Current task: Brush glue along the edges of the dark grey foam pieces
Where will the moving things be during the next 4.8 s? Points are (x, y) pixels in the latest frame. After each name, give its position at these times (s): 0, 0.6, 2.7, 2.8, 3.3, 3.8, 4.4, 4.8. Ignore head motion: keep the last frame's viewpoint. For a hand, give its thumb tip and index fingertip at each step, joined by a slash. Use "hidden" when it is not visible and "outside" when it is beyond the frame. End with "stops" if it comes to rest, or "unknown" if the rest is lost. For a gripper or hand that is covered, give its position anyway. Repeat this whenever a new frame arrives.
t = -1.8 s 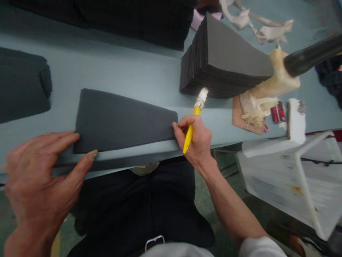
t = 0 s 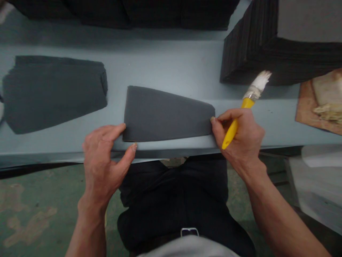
yellow-handled glue brush: (245, 109) (245, 108) (236, 109) (236, 107) (241, 128) outside outside outside
right hand: (212, 120)/(219, 122) (212, 119)/(219, 122) (199, 132)/(211, 119) (199, 131)/(210, 119) (224, 132)/(221, 132) outside outside unknown

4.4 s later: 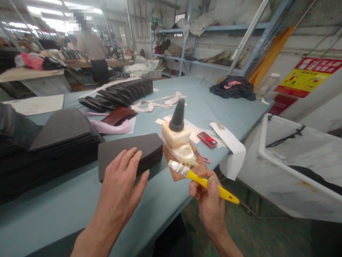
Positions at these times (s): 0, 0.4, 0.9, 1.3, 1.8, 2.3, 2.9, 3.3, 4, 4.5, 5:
yellow-handled glue brush: (202, 182) (200, 167) (194, 162) (213, 154) (202, 145) (201, 144) (209, 143) (211, 145) (211, 145) (216, 144) (215, 144)
right hand: (211, 175)/(199, 178) (216, 157)/(203, 168) (208, 151)/(197, 162) (215, 144)/(210, 153) (197, 139)/(197, 148) (195, 138)/(197, 149) (207, 133)/(203, 143) (211, 135)/(208, 145) (208, 135)/(205, 145) (213, 133)/(210, 144) (213, 134)/(210, 145)

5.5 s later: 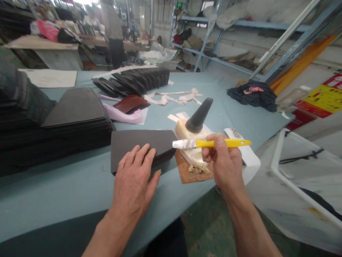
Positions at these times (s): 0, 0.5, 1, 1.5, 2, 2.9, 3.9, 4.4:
yellow-handled glue brush: (211, 143) (186, 137) (143, 117) (127, 115) (128, 115) (145, 120) (127, 118) (134, 118)
right hand: (219, 132)/(206, 140) (193, 125)/(183, 134) (137, 105)/(144, 118) (115, 103)/(129, 118) (116, 103)/(130, 118) (142, 102)/(149, 116) (116, 106)/(128, 120) (123, 106)/(134, 119)

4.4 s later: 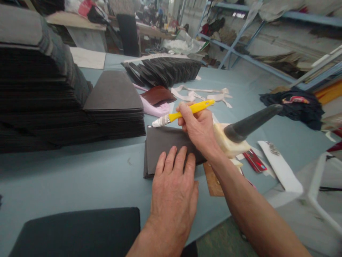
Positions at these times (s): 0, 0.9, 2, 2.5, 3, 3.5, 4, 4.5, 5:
yellow-handled glue brush: (182, 114) (205, 118) (258, 124) (271, 161) (220, 173) (201, 172) (193, 169) (204, 166) (225, 160)
left hand: (192, 176)/(192, 154) (188, 175)/(192, 155) (192, 174)/(191, 154) (184, 150)/(183, 143) (173, 140)/(180, 135) (169, 140)/(179, 135) (169, 141)/(179, 134) (171, 140)/(179, 134) (173, 138)/(177, 134)
right hand: (179, 98)/(177, 114) (203, 103)/(198, 118) (254, 111)/(242, 124) (280, 146)/(252, 154) (225, 160)/(209, 166) (197, 155)/(192, 164) (186, 154)/(184, 165) (198, 149)/(195, 159) (220, 145)/(214, 156)

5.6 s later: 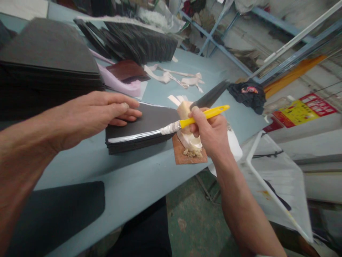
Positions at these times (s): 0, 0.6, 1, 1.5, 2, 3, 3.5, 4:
yellow-handled glue brush: (194, 120) (208, 116) (220, 115) (198, 94) (141, 79) (131, 81) (134, 79) (138, 82)
left hand: (133, 107)/(140, 110) (133, 105)/(139, 108) (135, 105)/(140, 109) (137, 123)/(147, 124) (137, 127)/(145, 134) stops
right hand: (190, 105)/(189, 120) (206, 102)/(201, 117) (216, 99)/(212, 115) (199, 71)/(191, 96) (130, 53)/(139, 84) (122, 62)/(125, 82) (124, 59)/(127, 80) (130, 65)/(133, 85)

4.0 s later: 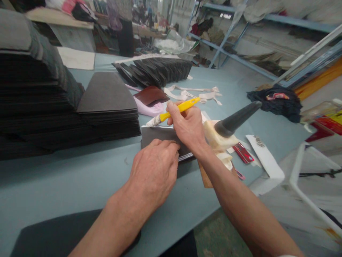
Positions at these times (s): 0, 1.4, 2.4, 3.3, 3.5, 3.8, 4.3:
yellow-handled glue brush: (172, 113) (229, 116) (216, 119) (243, 122) (267, 139) (284, 175) (259, 205)
left hand: (173, 154)/(178, 158) (178, 153)/(178, 149) (182, 154)/(178, 149) (182, 161)/(176, 147) (178, 165)/(176, 148) (172, 165)/(172, 145) (174, 165)/(171, 144)
right hand: (166, 101)/(166, 115) (225, 103)/(218, 120) (211, 110)/(207, 124) (239, 112)/(230, 122) (267, 123)/(248, 133) (301, 162)/(267, 165) (278, 195)/(248, 195)

